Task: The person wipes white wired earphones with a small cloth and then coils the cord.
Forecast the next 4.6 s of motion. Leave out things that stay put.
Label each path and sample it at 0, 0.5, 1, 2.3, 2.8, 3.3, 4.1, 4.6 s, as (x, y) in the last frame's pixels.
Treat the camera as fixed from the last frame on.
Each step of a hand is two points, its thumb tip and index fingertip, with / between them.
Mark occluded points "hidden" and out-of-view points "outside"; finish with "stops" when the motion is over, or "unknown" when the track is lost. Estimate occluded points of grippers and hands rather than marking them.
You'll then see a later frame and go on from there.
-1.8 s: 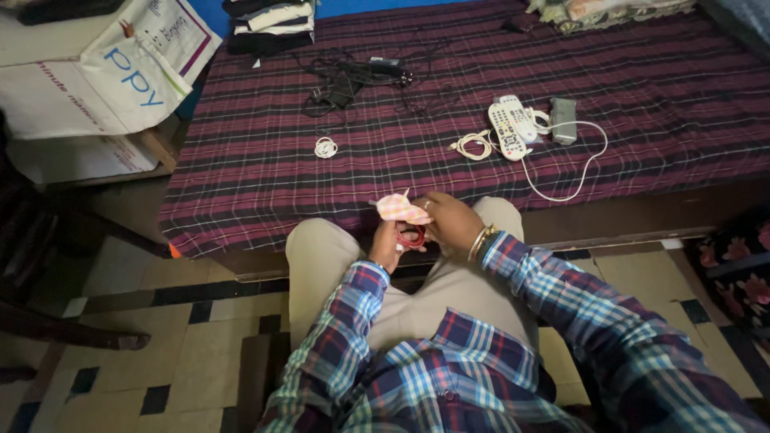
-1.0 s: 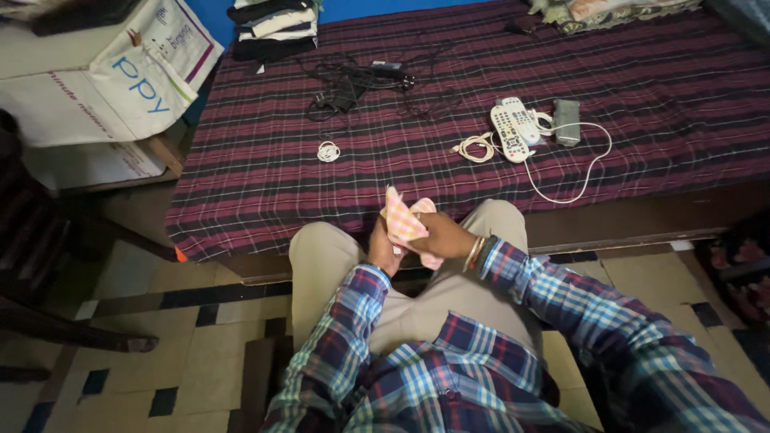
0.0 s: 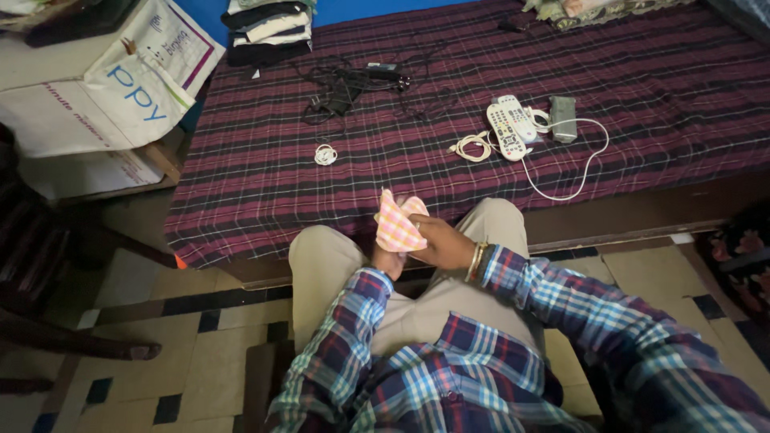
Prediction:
pink checkered cloth: (398, 224) (398, 229) (402, 227) (404, 232) (416, 264) (409, 266) (433, 217) (434, 198)
coiled red cable: hidden hidden hidden (374, 220) (397, 229) (381, 224) (375, 221) (385, 224)
left hand: (405, 207)/(417, 218) (388, 217)/(409, 215) (380, 214)/(395, 212) (384, 221)/(385, 202) (397, 225)/(405, 210) (370, 209)/(382, 197) (364, 209)/(377, 198) (373, 210)/(388, 200)
right hand: (407, 254)/(395, 238) (412, 252)/(399, 242) (417, 251)/(396, 237) (413, 234)/(396, 223) (417, 235)/(407, 222) (402, 248)/(389, 199) (461, 162)/(466, 157) (443, 180)/(438, 177)

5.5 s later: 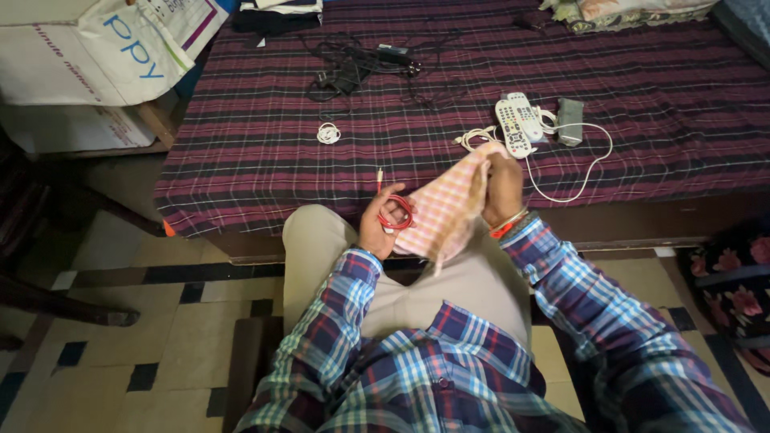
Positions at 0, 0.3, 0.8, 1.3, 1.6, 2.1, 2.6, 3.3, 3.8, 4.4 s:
pink checkered cloth: (448, 207) (456, 182) (415, 237) (416, 206) (412, 234) (421, 231) (430, 211) (440, 214) (449, 208) (430, 210)
coiled red cable: (395, 213) (397, 211) (405, 226) (396, 208) (397, 218) (401, 214) (389, 211) (386, 212) (386, 213) (406, 215)
left hand: (383, 190)/(402, 186) (378, 189)/(403, 181) (392, 196)/(413, 194) (386, 197)/(413, 199) (376, 197)/(400, 192) (375, 196)/(396, 203) (362, 195)/(380, 213) (368, 195)/(385, 202) (374, 195)/(387, 208) (392, 184)/(397, 211)
right hand: (492, 151)/(487, 155) (441, 185)/(439, 177) (416, 219)/(406, 205) (402, 230)/(395, 217) (411, 217)/(404, 205) (420, 191)/(418, 184) (441, 177)/(436, 174) (441, 195)/(451, 198) (472, 153)/(457, 153) (431, 202)/(419, 187)

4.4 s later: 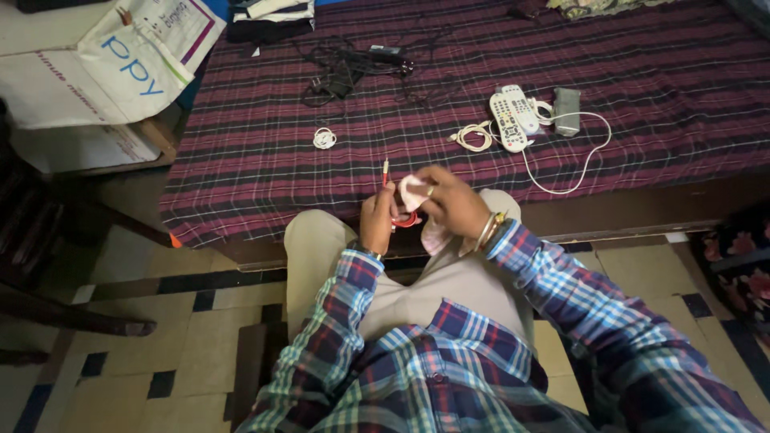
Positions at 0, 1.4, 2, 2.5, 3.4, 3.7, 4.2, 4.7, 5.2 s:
pink checkered cloth: (423, 209) (410, 201) (397, 218) (399, 216) (394, 229) (405, 210) (395, 231) stops
coiled red cable: (402, 215) (391, 197) (390, 194) (404, 231) (386, 204) (399, 220) (384, 207) stops
left hand: (386, 185)/(392, 211) (377, 176)/(394, 177) (372, 190)/(396, 193) (383, 194)/(402, 195) (365, 195)/(393, 196) (377, 196)/(401, 198) (364, 196)/(387, 192) (362, 195)/(390, 194) (356, 195)/(382, 192)
right hand: (425, 202)/(412, 186) (415, 210)/(405, 195) (402, 221)/(390, 210) (409, 221)/(394, 207) (403, 233)/(392, 222) (412, 217)/(400, 206) (405, 237)/(393, 228) stops

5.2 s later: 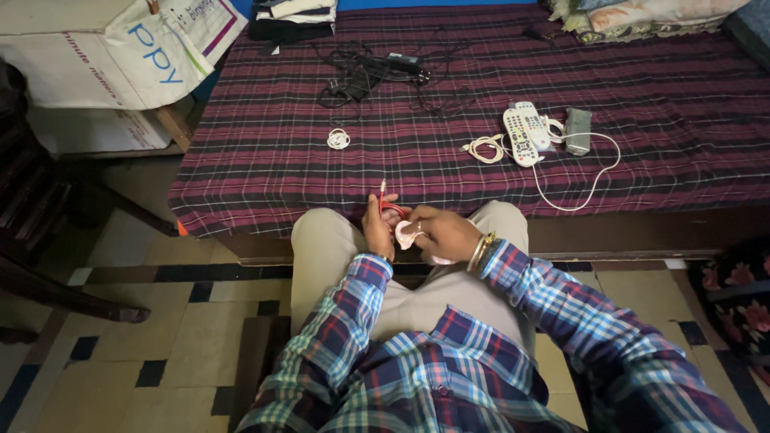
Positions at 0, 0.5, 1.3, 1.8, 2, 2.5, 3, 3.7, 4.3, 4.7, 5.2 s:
pink checkered cloth: (408, 235) (403, 222) (424, 203) (409, 212) (408, 217) (410, 213) (405, 226) (408, 230) (405, 220) (407, 225) (401, 222)
coiled red cable: (393, 212) (402, 208) (408, 216) (405, 212) (405, 210) (404, 214) (403, 218) (388, 222) (404, 231) (388, 214) (397, 221)
left hand: (369, 199)/(395, 197) (382, 198)/(411, 200) (391, 199)/(404, 206) (394, 201)/(407, 200) (388, 197)/(408, 199) (394, 200)/(408, 200) (386, 195)/(408, 206) (369, 199)/(389, 199) (388, 200)/(407, 197) (374, 195)/(383, 192) (386, 200)/(412, 200)
right hand: (417, 239)/(404, 231) (415, 230)/(399, 211) (430, 214)/(420, 196) (418, 227)/(406, 206) (417, 229)/(404, 208) (417, 227)/(407, 206) (416, 239)/(399, 218) (421, 241)/(404, 226) (418, 233)/(401, 212) (419, 237)/(405, 220) (416, 237)/(397, 217)

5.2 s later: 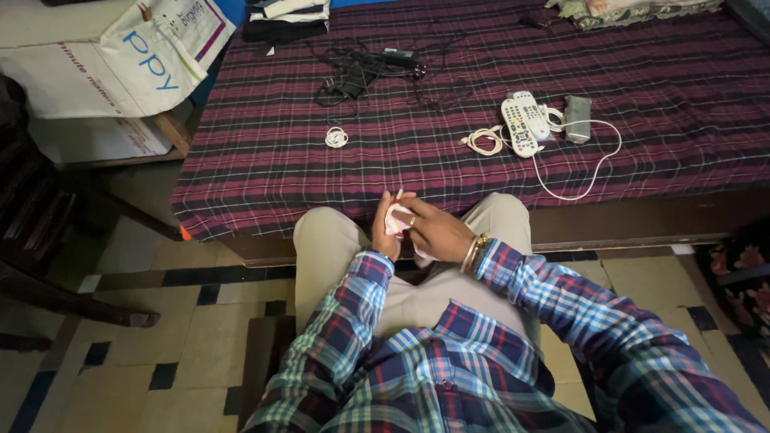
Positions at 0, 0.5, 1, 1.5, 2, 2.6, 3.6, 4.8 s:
pink checkered cloth: (397, 219) (406, 207) (403, 222) (409, 204) (414, 195) (406, 215) (414, 209) (384, 238)
coiled red cable: (394, 218) (403, 224) (387, 206) (406, 226) (404, 226) (411, 234) (392, 213) (375, 163)
left hand: (382, 197)/(409, 196) (381, 193)/(408, 194) (364, 191)/(387, 188) (388, 195)/(405, 198) (390, 196)/(405, 198) (414, 216)/(416, 207) (385, 197)/(401, 192) (382, 157)/(383, 150)
right hand: (413, 233)/(392, 214) (419, 225)/(406, 201) (416, 227)/(401, 214) (422, 219)/(408, 198) (422, 210)/(411, 188) (421, 221)/(402, 205) (425, 219)/(408, 206) (396, 239)/(378, 234)

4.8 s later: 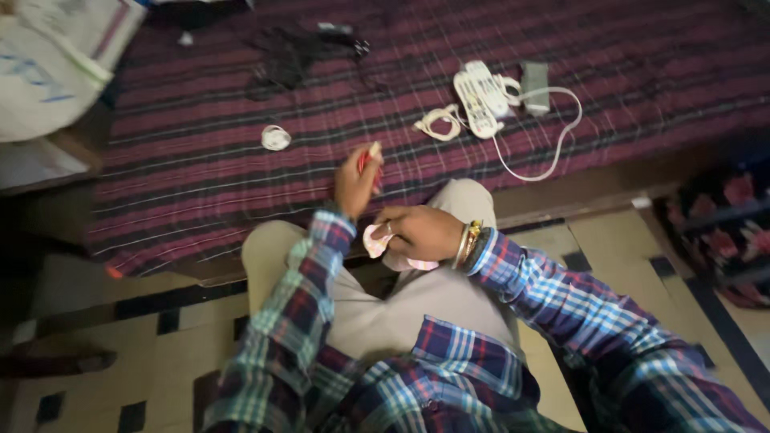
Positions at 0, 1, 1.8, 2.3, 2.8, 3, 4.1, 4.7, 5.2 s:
pink checkered cloth: (380, 242) (367, 313) (390, 288) (410, 244) (405, 229) (415, 200) (407, 194) stops
coiled red cable: (369, 166) (401, 134) (479, 97) stops
coiled white earphones: (276, 138) (276, 138) (276, 138) (276, 138) (344, 82) (347, 78) (420, 126) (413, 135) (406, 144)
left hand: (377, 157)/(379, 150) (400, 118)/(403, 111) (369, 140)/(359, 136) (370, 131)/(349, 104) (319, 136)/(313, 129) (307, 132)/(320, 129) (392, 171)/(411, 172) (395, 178)/(408, 178) (387, 179)/(403, 174)
right hand: (392, 243)/(374, 239) (382, 328)/(364, 317) (401, 295)/(386, 286) (419, 251)/(405, 243) (415, 226)/(398, 211) (420, 188)/(411, 165) (422, 205)/(403, 185) stops

